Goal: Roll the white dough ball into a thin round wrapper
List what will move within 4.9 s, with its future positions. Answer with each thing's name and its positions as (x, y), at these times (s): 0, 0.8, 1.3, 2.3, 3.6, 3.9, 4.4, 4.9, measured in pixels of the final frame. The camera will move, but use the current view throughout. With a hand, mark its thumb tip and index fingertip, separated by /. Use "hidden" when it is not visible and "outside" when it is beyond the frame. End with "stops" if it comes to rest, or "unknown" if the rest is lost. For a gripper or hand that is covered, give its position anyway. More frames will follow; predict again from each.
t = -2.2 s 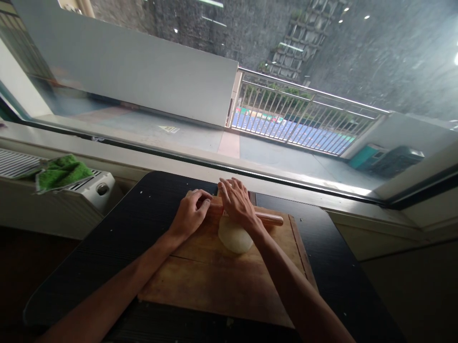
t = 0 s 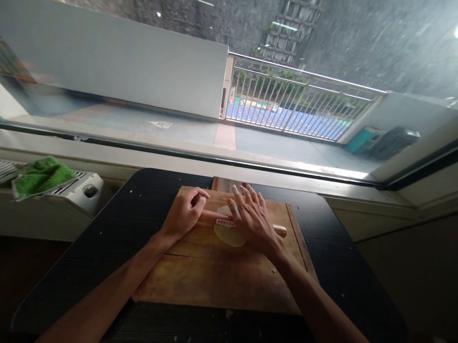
wooden rolling pin with red label: (240, 224) (236, 210) (238, 215) (239, 230) (236, 221) (236, 220) (235, 238) (233, 216)
left hand: (205, 197)/(209, 200) (205, 193)/(209, 197) (207, 194)/(209, 200) (208, 195)/(209, 202) (199, 204)/(210, 208) (198, 205)/(213, 205) (212, 226)/(215, 206) (216, 192)/(211, 177)
right hand: (231, 201)/(233, 186) (235, 177)/(234, 183) (233, 186)/(231, 182) (227, 217)/(232, 199) (226, 208)/(226, 191) (255, 205)/(254, 188) (256, 237)/(257, 212) (251, 198)/(252, 184)

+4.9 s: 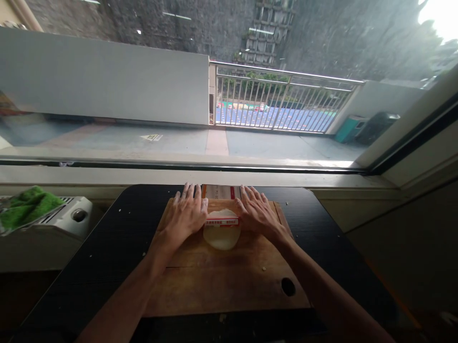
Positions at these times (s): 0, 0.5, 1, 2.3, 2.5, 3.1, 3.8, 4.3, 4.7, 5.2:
wooden rolling pin with red label: (223, 221) (223, 223) (222, 229) (222, 230) (223, 223) (221, 210) (220, 225) (220, 229) (220, 219) (223, 204)
left hand: (204, 199)/(199, 185) (202, 212)/(200, 198) (201, 218)/(199, 202) (205, 221)/(202, 206) (205, 213)/(203, 199) (207, 190)/(201, 178) (201, 217)/(200, 210) (199, 223)/(194, 208) (202, 206)/(198, 188) (204, 189)/(201, 178)
right hand: (238, 201)/(239, 187) (241, 212)/(242, 197) (242, 219)/(246, 199) (241, 221)/(246, 204) (239, 215)/(241, 196) (235, 188)/(244, 178) (241, 216)/(245, 203) (242, 223)/(244, 214) (241, 210)/(246, 191) (238, 184)/(244, 173)

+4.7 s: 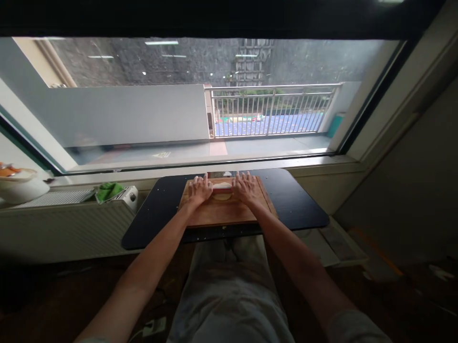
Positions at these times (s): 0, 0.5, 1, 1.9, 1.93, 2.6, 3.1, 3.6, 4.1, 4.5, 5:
wooden rolling pin with red label: (223, 191) (224, 184) (225, 187) (222, 188) (223, 189) (223, 192) (223, 183) (223, 183) (224, 193) (224, 194) (239, 173)
left hand: (210, 182)/(206, 173) (210, 175)/(208, 169) (212, 182)/(211, 184) (208, 182)/(208, 183) (208, 182)/(209, 184) (211, 195)/(209, 187) (216, 184)/(216, 179) unknown
right hand: (235, 182)/(238, 171) (232, 168)/(236, 162) (234, 179)/(235, 178) (235, 182)/(236, 186) (235, 183)/(236, 186) (235, 191)/(233, 184) (231, 183)/(229, 178) (232, 185)/(230, 179) (234, 195)/(231, 185) (235, 196)/(229, 185) (251, 179)/(249, 175)

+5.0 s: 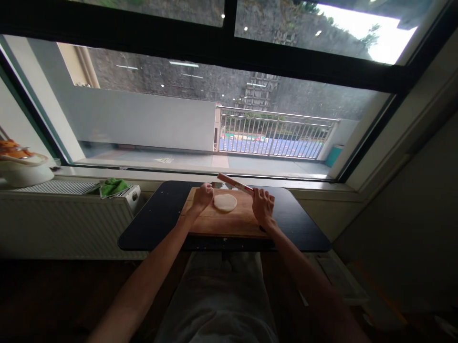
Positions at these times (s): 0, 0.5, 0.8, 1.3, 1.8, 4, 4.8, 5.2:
wooden rolling pin with red label: (243, 188) (245, 183) (245, 183) (241, 188) (232, 204) (230, 212) (229, 201) (230, 206)
flattened white dough: (225, 202) (226, 205) (227, 208) (229, 213) stops
left hand: (210, 188)/(212, 189) (220, 197)/(222, 193) (221, 197)/(222, 198) (219, 196)/(219, 200) (217, 195)/(218, 197) (216, 202)/(219, 196) (220, 191)/(217, 188) unknown
right hand: (255, 195)/(253, 191) (251, 193)/(251, 184) (252, 193)/(251, 184) (250, 196)/(247, 190) (245, 211)/(245, 209) (244, 211)/(242, 205) (240, 191)/(240, 188) (241, 200)/(239, 195)

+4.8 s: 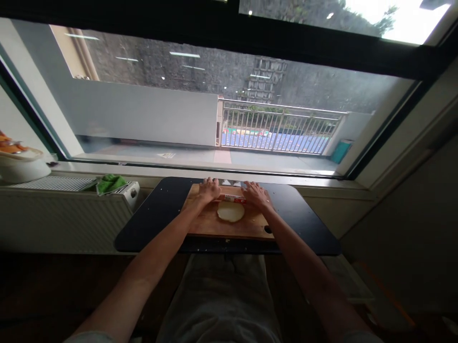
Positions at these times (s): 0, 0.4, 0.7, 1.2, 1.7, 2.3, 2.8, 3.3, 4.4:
wooden rolling pin with red label: (231, 198) (232, 203) (234, 208) (234, 205) (234, 201) (237, 210) (236, 204) (234, 203) (229, 203)
right hand: (242, 188)/(243, 184) (243, 197)/(241, 192) (243, 204)/(241, 199) (246, 204)/(239, 196) (243, 197)/(237, 190) (240, 206)/(244, 198) (255, 201)/(251, 197) (253, 198)/(249, 200) (240, 197)/(239, 198)

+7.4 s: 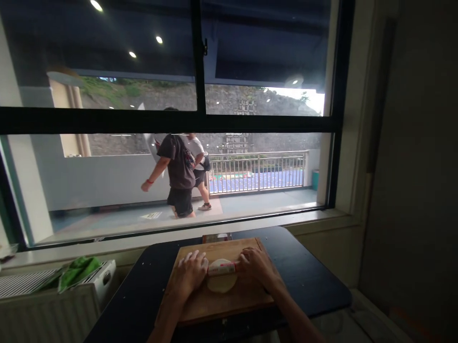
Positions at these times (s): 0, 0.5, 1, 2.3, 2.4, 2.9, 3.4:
right hand: (244, 255)/(241, 261) (241, 252)/(239, 259) (243, 257)/(241, 263) (244, 256)/(241, 262) (244, 257)/(241, 262) (243, 262)/(240, 265) (239, 248)/(238, 252)

